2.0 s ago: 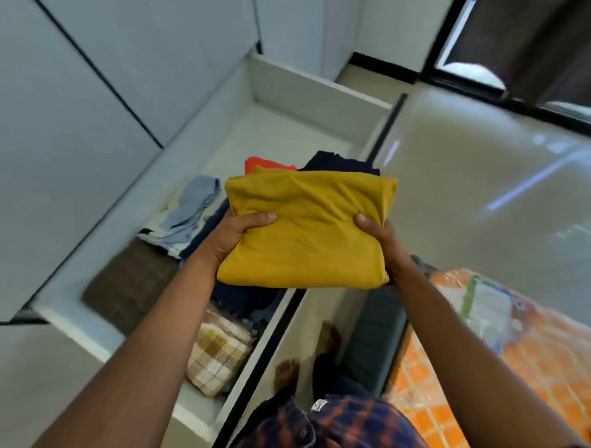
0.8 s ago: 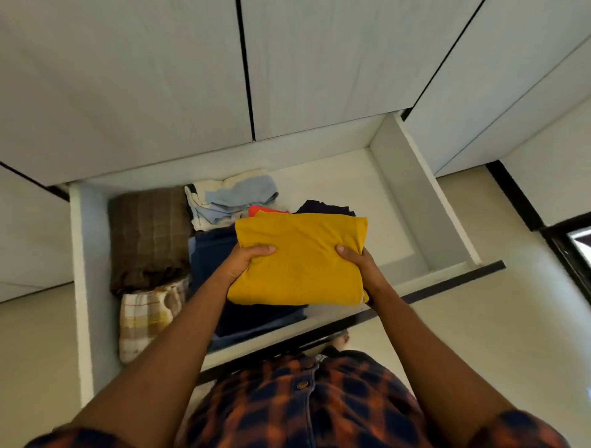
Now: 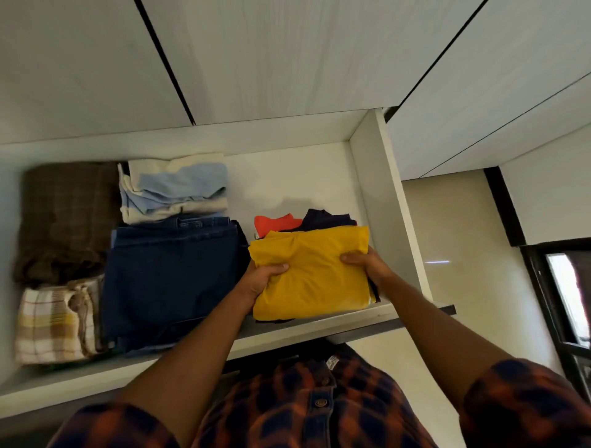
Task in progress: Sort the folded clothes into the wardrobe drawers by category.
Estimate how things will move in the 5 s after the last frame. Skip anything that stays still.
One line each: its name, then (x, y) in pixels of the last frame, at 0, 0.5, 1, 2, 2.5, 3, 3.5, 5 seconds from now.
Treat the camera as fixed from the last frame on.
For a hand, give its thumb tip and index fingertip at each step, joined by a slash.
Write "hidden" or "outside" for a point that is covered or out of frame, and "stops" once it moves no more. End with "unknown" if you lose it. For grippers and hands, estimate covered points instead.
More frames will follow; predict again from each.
stack of folded shirts with yellow top: (310, 270) (303, 270) (310, 268) (302, 282) stops
left hand: (290, 263)/(280, 250) (270, 271)/(265, 259) (272, 256)/(268, 247) (298, 434)/(304, 445) outside outside outside outside
right hand: (338, 254)/(345, 242) (329, 251)/(336, 245) (347, 234)/(350, 231) outside outside outside outside outside

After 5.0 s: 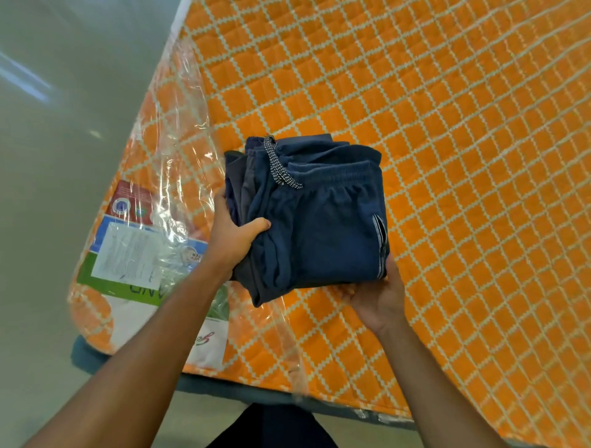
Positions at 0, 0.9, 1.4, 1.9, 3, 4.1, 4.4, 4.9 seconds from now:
stack of folded navy drawstring shorts: (309, 217) (290, 209) (106, 377) hidden outside outside outside outside
left hand: (270, 219)/(239, 187) (263, 223)/(223, 186) outside unknown
right hand: (383, 251)/(351, 248) (321, 211)/(318, 193) (190, 349)/(165, 297) unknown

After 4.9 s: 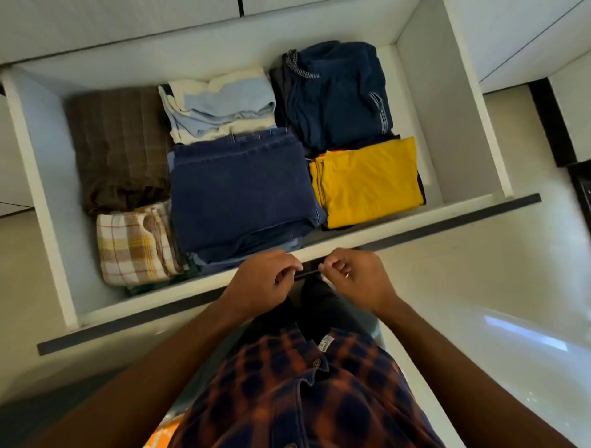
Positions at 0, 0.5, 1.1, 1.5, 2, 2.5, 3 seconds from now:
white wardrobe drawer with black trim: (259, 166) (254, 166) (260, 145) (251, 111) (243, 98) (243, 84) (252, 78)
left hand: (292, 270)/(300, 270) (287, 299)/(296, 273) (281, 261)/(285, 253) (264, 205)/(275, 200) (248, 145)/(257, 142) (230, 82)/(241, 77) (228, 69)/(241, 70)
right hand: (323, 266)/(327, 272) (316, 280)/(310, 271) (309, 249)/(302, 244) (290, 195)/(289, 197) (274, 137)/(267, 137) (260, 92)/(255, 91) (252, 69)/(250, 71)

